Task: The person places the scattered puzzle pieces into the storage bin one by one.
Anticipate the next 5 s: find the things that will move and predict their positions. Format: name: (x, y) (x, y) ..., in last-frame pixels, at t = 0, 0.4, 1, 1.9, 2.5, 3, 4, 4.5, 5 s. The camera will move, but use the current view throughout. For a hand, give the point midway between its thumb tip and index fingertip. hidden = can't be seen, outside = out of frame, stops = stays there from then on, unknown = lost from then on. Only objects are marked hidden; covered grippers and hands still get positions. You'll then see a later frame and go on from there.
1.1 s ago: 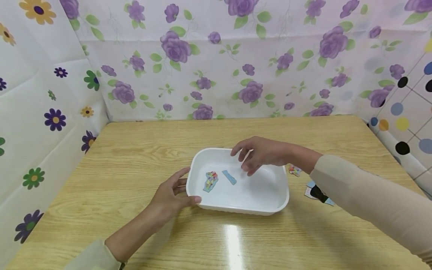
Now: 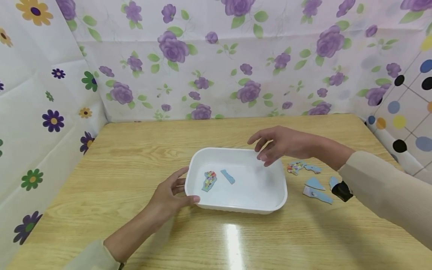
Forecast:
right hand: (251, 150) (260, 147) (277, 143) (303, 144) (319, 155) (328, 163) (328, 179) (325, 183) (325, 183)

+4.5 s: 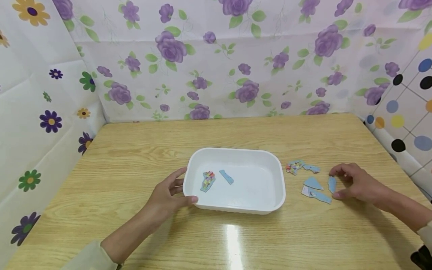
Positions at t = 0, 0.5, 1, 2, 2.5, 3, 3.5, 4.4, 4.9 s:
tapered light blue puzzle piece: (332, 184) (331, 184) (331, 184) (331, 171) (329, 168) (324, 165) (320, 155) (295, 146) (285, 145)
right hand: (324, 183) (323, 183) (323, 182) (324, 169) (323, 166) (318, 163) (313, 155) (290, 146) (280, 145)

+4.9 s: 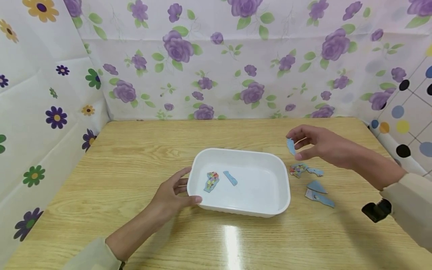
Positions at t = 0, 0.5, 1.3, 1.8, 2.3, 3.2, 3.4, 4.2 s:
tapered light blue puzzle piece: (291, 147) (272, 154) (256, 162) (247, 172) (244, 182) stops
right hand: (286, 147) (268, 154) (253, 162) (244, 172) (244, 171) (253, 165) (258, 163) (288, 148)

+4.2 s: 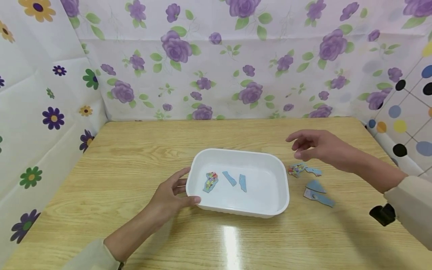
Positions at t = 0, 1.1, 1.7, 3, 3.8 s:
right hand: (286, 148) (312, 157) (313, 167) (309, 172) (309, 171)

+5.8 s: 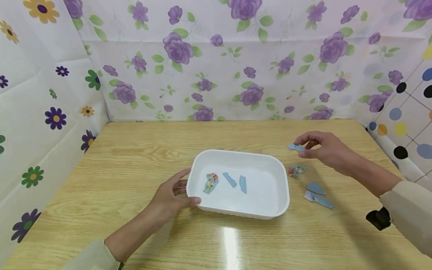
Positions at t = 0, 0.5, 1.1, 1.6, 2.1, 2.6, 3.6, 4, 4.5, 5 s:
notched light blue puzzle piece: (296, 148) (280, 151) (264, 163) (256, 186) stops
right hand: (292, 149) (277, 152) (261, 163) (253, 172) (256, 169) (261, 160) (279, 148) (290, 144) (296, 155) (295, 160)

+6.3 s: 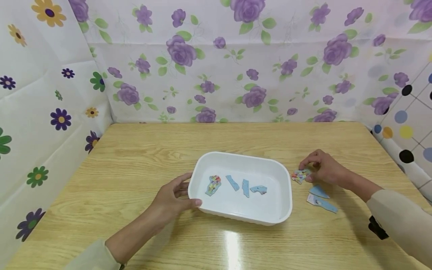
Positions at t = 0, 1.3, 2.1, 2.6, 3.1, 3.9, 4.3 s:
multicolored patterned puzzle piece: (301, 175) (301, 178) (305, 161) (304, 156) (295, 153) (266, 162) (246, 176)
right hand: (297, 173) (298, 176) (303, 159) (302, 153) (293, 151) (266, 159) (247, 173)

